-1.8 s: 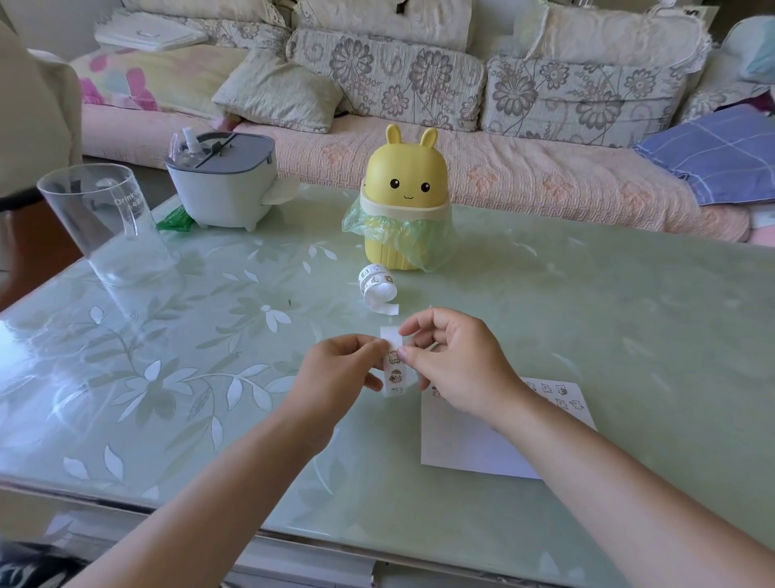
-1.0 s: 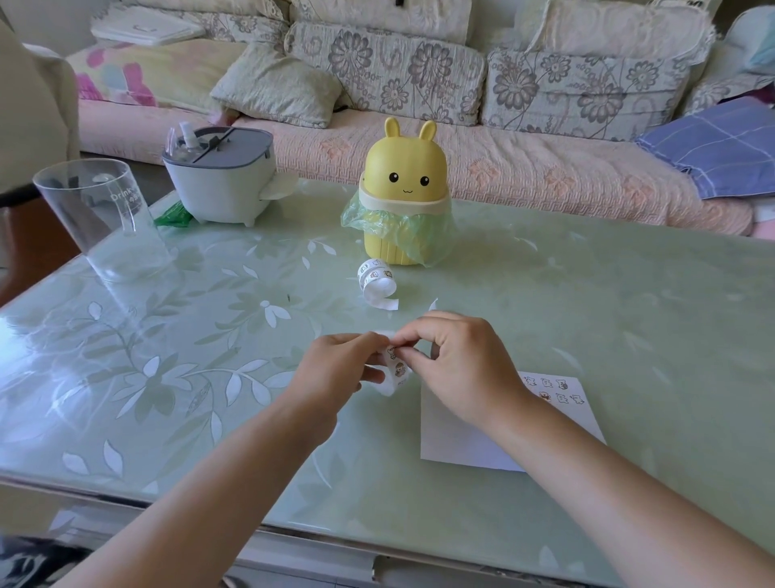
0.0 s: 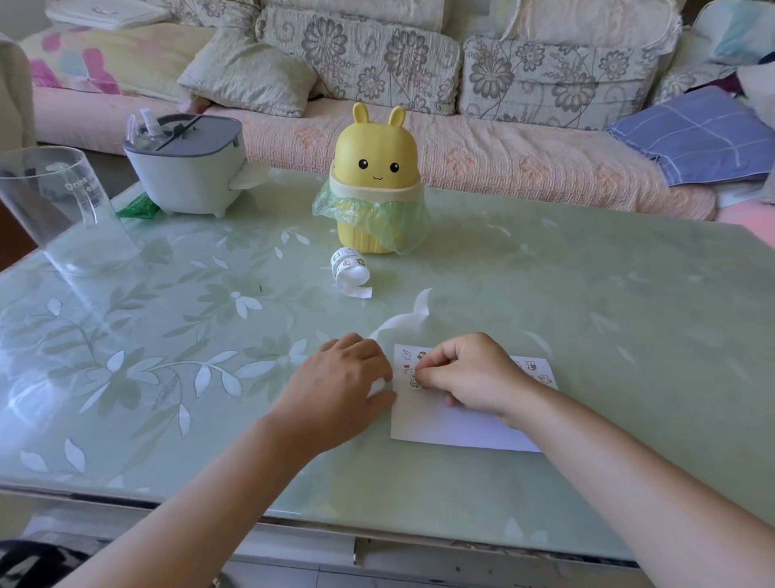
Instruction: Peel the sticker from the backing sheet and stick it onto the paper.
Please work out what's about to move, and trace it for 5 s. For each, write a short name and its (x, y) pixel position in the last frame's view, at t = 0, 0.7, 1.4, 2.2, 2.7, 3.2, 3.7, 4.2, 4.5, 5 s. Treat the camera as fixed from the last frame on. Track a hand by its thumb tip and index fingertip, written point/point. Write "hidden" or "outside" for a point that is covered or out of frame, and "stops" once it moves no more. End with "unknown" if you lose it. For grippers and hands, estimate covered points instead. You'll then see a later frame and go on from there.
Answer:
translucent white sticker backing strip: (387, 326) (387, 326) (387, 326) (387, 326) (361, 348) (346, 319) (330, 316) (335, 343) (330, 337) (355, 324)
small cartoon sticker: hidden hidden hidden hidden hidden hidden hidden hidden (338, 317) (354, 305)
small cartoon sticker: hidden hidden hidden hidden hidden hidden hidden hidden (335, 335) (358, 326)
small cartoon sticker: hidden hidden hidden hidden hidden hidden hidden hidden (330, 355) (360, 345)
left hand: (396, 393)/(388, 384) (389, 394)/(403, 383) (382, 394)/(408, 381) (399, 409)/(406, 378) (367, 381)/(376, 335) (321, 310)/(306, 310) (322, 308)/(325, 318) (344, 321)/(348, 339) (336, 304)/(343, 312) (346, 291)/(353, 308)
right hand: (419, 375)/(419, 377) (411, 379)/(407, 378) (413, 378)/(406, 372) (428, 415)/(408, 397) (369, 348)/(366, 350) (352, 316)/(353, 321) (354, 302)/(358, 304) (356, 313)/(352, 312) (368, 286)/(363, 268) (357, 298)/(356, 289)

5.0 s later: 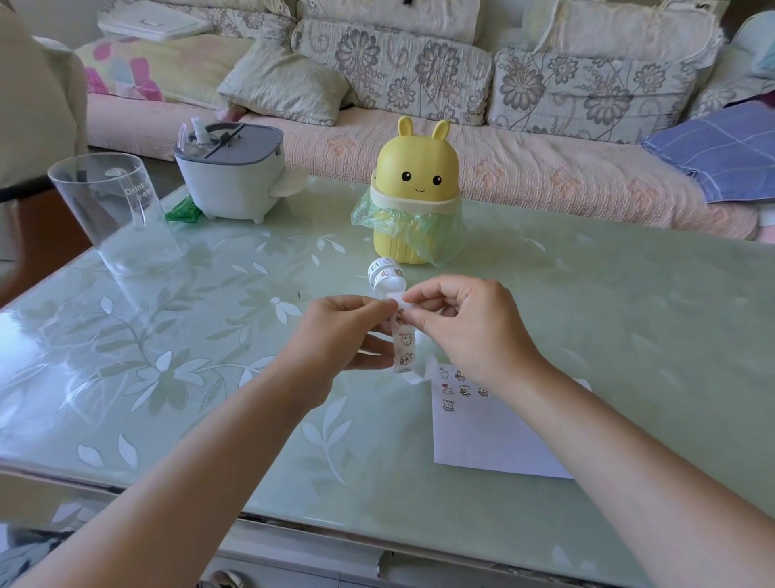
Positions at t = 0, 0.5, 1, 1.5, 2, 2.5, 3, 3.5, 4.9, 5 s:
translucent white sticker backing strip: (403, 337) (405, 342) (399, 334) (423, 330) (385, 355) stops
small cartoon sticker: (401, 318) (396, 315) (399, 308) (441, 364) (467, 403) stops
left hand: (393, 303)/(399, 320) (387, 303)/(396, 317) (380, 299)/(388, 315) (406, 342)/(422, 330) (460, 423)/(466, 388) (456, 422)/(462, 386) (452, 423)/(466, 401) (445, 431)/(457, 404) (469, 449)/(458, 416) (463, 449)/(456, 422)
right hand: (404, 310)/(404, 301) (401, 308)/(398, 297) (404, 307)/(409, 308) (439, 364)/(446, 342) (467, 402)/(472, 399) (471, 405)/(469, 406) (465, 401)/(471, 392) (475, 414)/(466, 396) (482, 463)/(471, 396) (481, 464)/(470, 397)

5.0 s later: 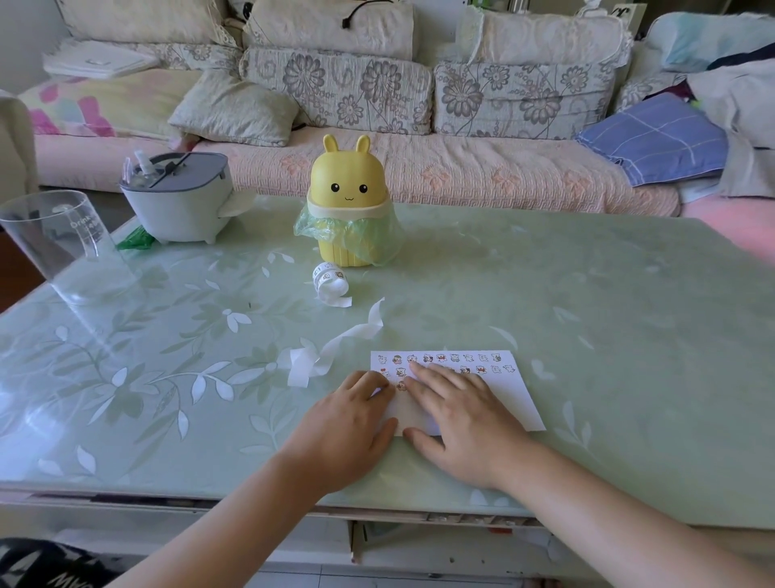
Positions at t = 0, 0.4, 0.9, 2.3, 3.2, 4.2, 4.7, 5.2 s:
small cartoon sticker: hidden hidden hidden (306, 345) (321, 337) (351, 339) (420, 372) (420, 385)
small cartoon sticker: hidden hidden hidden (313, 378) (318, 366) (328, 364) hidden hidden
left hand: (394, 419)/(392, 399) (395, 417)/(404, 391) (389, 403)/(389, 392) (302, 322)/(296, 344) (305, 327)/(317, 336) (309, 327)/(298, 350) (401, 382)/(406, 375) (407, 401)/(405, 370)
right hand: (407, 428)/(404, 376) (413, 427)/(408, 392) (419, 406)/(413, 398) (315, 334)/(308, 346) (321, 335)/(309, 324) (351, 336)/(354, 338) (422, 372)/(421, 372) (419, 379)/(420, 384)

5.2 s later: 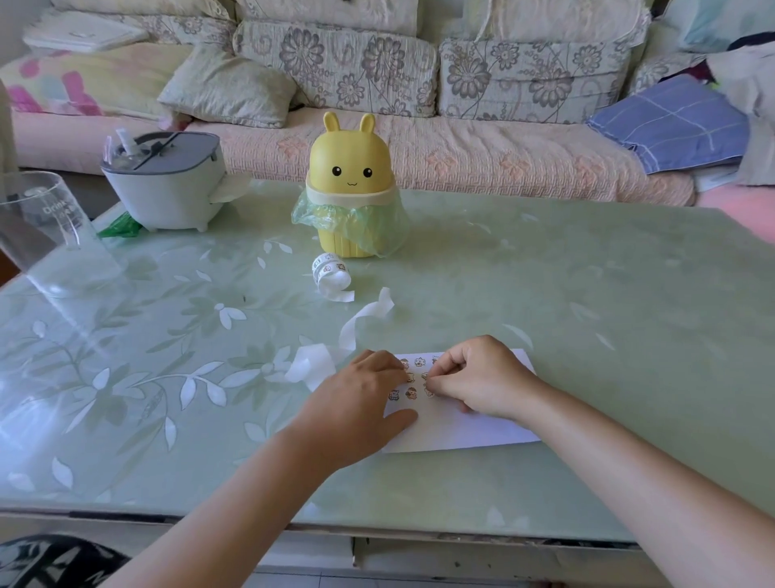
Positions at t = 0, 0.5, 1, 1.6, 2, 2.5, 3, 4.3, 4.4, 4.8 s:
translucent white sticker backing strip: (343, 343) (343, 343) (343, 343) (343, 343) (343, 343) (343, 343) (343, 343) (329, 347) (329, 346) (322, 353)
left hand: (416, 408)/(414, 373) (415, 407)/(412, 373) (408, 408)/(424, 396) (421, 424)/(425, 389) (419, 426)/(432, 404) (426, 422)/(430, 389) (322, 367)/(326, 354) (307, 330)/(318, 342) stops
right hand: (429, 384)/(431, 389) (431, 385)/(427, 387) (427, 377)/(441, 364) (454, 425)/(439, 408) (455, 420)/(439, 386) (452, 417)/(435, 402) (389, 370)/(380, 365) (327, 332)/(329, 318) (325, 336)/(325, 325) (323, 342)/(312, 329)

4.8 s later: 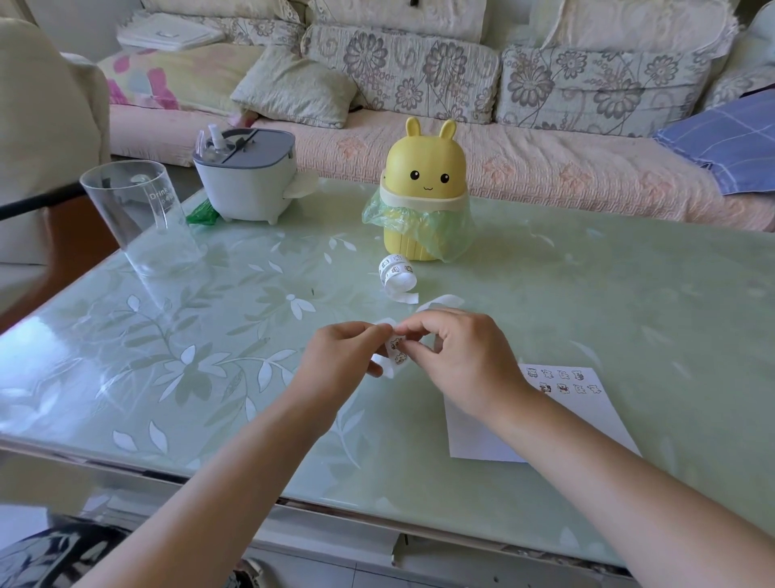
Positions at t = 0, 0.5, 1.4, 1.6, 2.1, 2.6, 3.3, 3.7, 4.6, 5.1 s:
translucent white sticker backing strip: (391, 352) (388, 340) (422, 354) stops
small cartoon sticker: (398, 344) (394, 351) (513, 387) (515, 400) stops
left hand: (386, 325)/(399, 341) (379, 337)/(388, 358) (486, 400)/(481, 388) (500, 422)/(493, 391) (500, 424)/(493, 396) (499, 422)/(513, 405) (503, 428)/(507, 398) (503, 430)/(514, 412) (512, 437)/(494, 374) (406, 353)/(408, 347)
right hand: (401, 341)/(392, 328) (398, 351)/(396, 352) (517, 384)/(517, 386) (518, 390)/(518, 396) (514, 392)/(514, 400) (522, 392)/(514, 395) (538, 432)/(515, 404) (543, 428)/(516, 407) (525, 442)/(511, 370) (472, 373)/(456, 363)

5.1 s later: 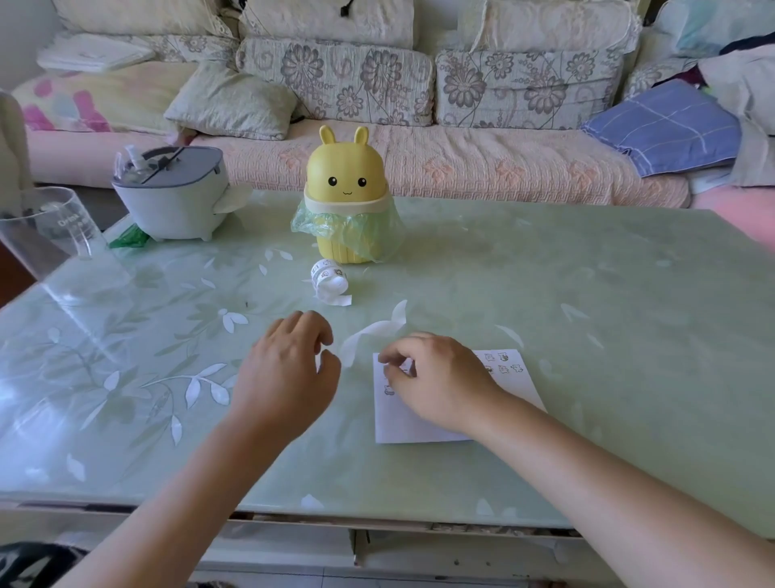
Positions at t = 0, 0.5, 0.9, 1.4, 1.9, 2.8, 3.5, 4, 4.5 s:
translucent white sticker backing strip: (348, 348) (325, 365) (333, 345) (325, 359) (320, 357) (354, 332) (356, 352) stops
small cartoon sticker: hidden hidden (328, 377) (321, 353) (317, 351) (403, 352) (460, 382) stops
left hand: (324, 353)/(325, 346) (325, 392)/(318, 379) (322, 359)/(320, 368) (309, 339)/(319, 353) (309, 343)/(319, 355) (338, 331)/(323, 358) (438, 398)/(441, 372) (438, 401)/(440, 373) (436, 402)/(450, 386)
right hand: (390, 364)/(378, 358) (317, 368)/(352, 381) (327, 325)/(335, 333) (323, 348)/(335, 334) (320, 347)/(314, 344) (405, 351)/(408, 351) (462, 374)/(463, 376) (460, 375)/(456, 380) (461, 369)/(460, 361)

